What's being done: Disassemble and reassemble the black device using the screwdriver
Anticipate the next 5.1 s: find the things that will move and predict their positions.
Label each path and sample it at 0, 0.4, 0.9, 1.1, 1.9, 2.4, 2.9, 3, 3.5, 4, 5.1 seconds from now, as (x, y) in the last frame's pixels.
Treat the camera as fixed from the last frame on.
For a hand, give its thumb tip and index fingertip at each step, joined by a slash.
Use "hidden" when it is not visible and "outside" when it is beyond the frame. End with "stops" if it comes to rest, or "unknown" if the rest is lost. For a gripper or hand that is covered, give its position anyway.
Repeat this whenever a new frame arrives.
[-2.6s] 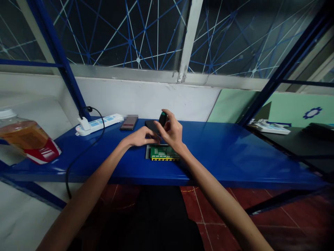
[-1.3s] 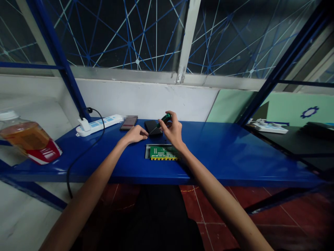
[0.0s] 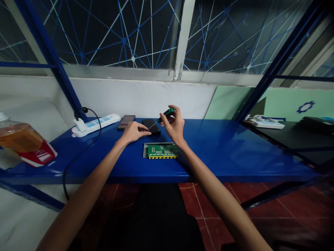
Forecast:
green and black screwdriver: (161, 119) (177, 116) (181, 121) (180, 122) (179, 122) (176, 122) (177, 121) stops
left hand: (151, 133)/(148, 131) (154, 135)/(155, 134) (160, 148)/(162, 143) stops
right hand: (162, 115)/(168, 106) (178, 109)/(184, 100) (179, 116)/(185, 106) (177, 117)/(182, 107) (177, 119)/(180, 110) (173, 120)/(175, 109) (176, 119)/(176, 109) (175, 119)/(177, 108) (174, 119)/(177, 110) (175, 119)/(177, 107) (179, 118)/(178, 108)

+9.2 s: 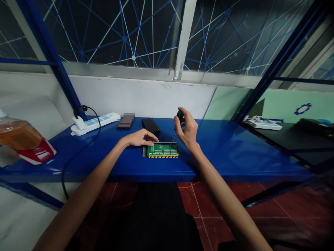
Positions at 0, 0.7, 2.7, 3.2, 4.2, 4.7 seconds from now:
green and black screwdriver: (179, 119) (177, 120) (179, 136) (180, 139) (183, 146) (183, 146)
device base with green circuit board and yellow ports: (161, 151) (161, 150) (156, 128) (164, 120) (180, 112) (167, 124)
black device cover: (151, 125) (151, 125) hidden hidden (154, 114) (156, 130)
left hand: (156, 146)/(159, 143) (155, 146)/(160, 143) (156, 119)/(161, 123) (161, 110)/(168, 115) (151, 107)/(156, 114) (158, 116)/(167, 119)
right hand: (177, 118)/(177, 109) (177, 118)/(177, 109) (178, 126)/(183, 128) (167, 119)/(171, 130) (183, 112)/(187, 124) (170, 120)/(177, 130)

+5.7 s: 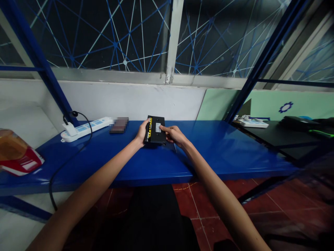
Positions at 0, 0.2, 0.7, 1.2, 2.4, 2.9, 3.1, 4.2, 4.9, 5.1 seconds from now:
green and black screwdriver: (175, 147) (175, 147) (175, 147) (175, 147) (175, 147) (175, 147) (175, 147) (164, 122) (165, 123) (166, 123)
device base with green circuit board and yellow ports: (158, 130) (157, 130) (157, 131) (156, 132) (155, 127) (151, 125) (141, 122) (137, 144) stops
black device cover: (147, 135) (147, 135) (147, 136) (150, 134) (150, 129) (148, 123) (139, 121) (138, 147) stops
left hand: (150, 119)/(159, 122) (149, 120)/(159, 122) (150, 119)/(159, 122) (151, 121)/(160, 124) (150, 114)/(158, 121) (156, 119)/(150, 117) (147, 118)/(143, 114) (143, 152)/(146, 137) (154, 143)/(154, 141) (154, 141)/(153, 142)
right hand: (159, 126)/(168, 135) (158, 127)/(167, 135) (158, 126)/(167, 135) (157, 127)/(165, 137) (158, 125)/(162, 134) (153, 130)/(157, 133) (163, 123)/(166, 127) (164, 119)/(166, 120) (171, 114)/(171, 118) (170, 115)/(171, 118)

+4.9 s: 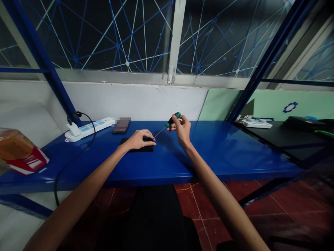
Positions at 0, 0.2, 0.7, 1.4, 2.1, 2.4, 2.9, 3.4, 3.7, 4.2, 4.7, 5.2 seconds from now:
green and black screwdriver: (169, 123) (170, 124) (169, 124) (180, 120) (175, 121) (174, 122) (174, 124) (170, 134) stops
device base with green circuit board and yellow ports: (139, 144) (139, 145) (139, 145) (141, 142) (142, 137) (142, 137) (142, 138) (137, 143) (138, 139) stops
black device cover: (140, 149) (141, 149) (141, 149) (144, 144) (145, 138) (145, 139) (145, 139) (140, 144) (141, 141) stops
left hand: (157, 144)/(156, 142) (157, 142)/(156, 143) (156, 140)/(155, 142) (154, 149)/(157, 130) (151, 143)/(155, 124) (152, 143)/(156, 124) (153, 143)/(156, 125) (152, 150)/(157, 132) (153, 147)/(156, 130) stops
right hand: (173, 115)/(174, 118) (173, 115)/(173, 119) (171, 117)/(173, 119) (185, 113)/(186, 116) (180, 115)/(181, 116) (180, 114)/(181, 117) (177, 116)/(180, 119) (173, 128)/(176, 132) (170, 129)/(174, 130) (170, 134)/(174, 132) stops

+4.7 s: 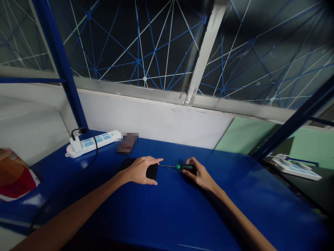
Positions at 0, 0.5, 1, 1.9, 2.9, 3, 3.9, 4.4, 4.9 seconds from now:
green and black screwdriver: (180, 167) (180, 166) (179, 164) (177, 167) (178, 169) (177, 168) (177, 170) (193, 160) (192, 168)
black device cover: (143, 172) (143, 170) (144, 168) (142, 170) (140, 171) (140, 171) (140, 171) (136, 172) (131, 173)
left hand: (157, 185)/(165, 159) (158, 185)/(164, 160) (157, 181)/(163, 155) (155, 182)/(161, 156) (154, 182)/(163, 159) (155, 182)/(162, 159) (155, 182)/(163, 160) (159, 183)/(164, 160) (165, 191)/(168, 176)
right hand: (183, 169)/(186, 166) (182, 168)/(185, 164) (181, 168)/(185, 164) (181, 166)/(182, 167) (179, 173)/(184, 168) (180, 170)/(185, 172) (181, 168)/(186, 173) (196, 158)/(199, 162) (193, 163)/(197, 168)

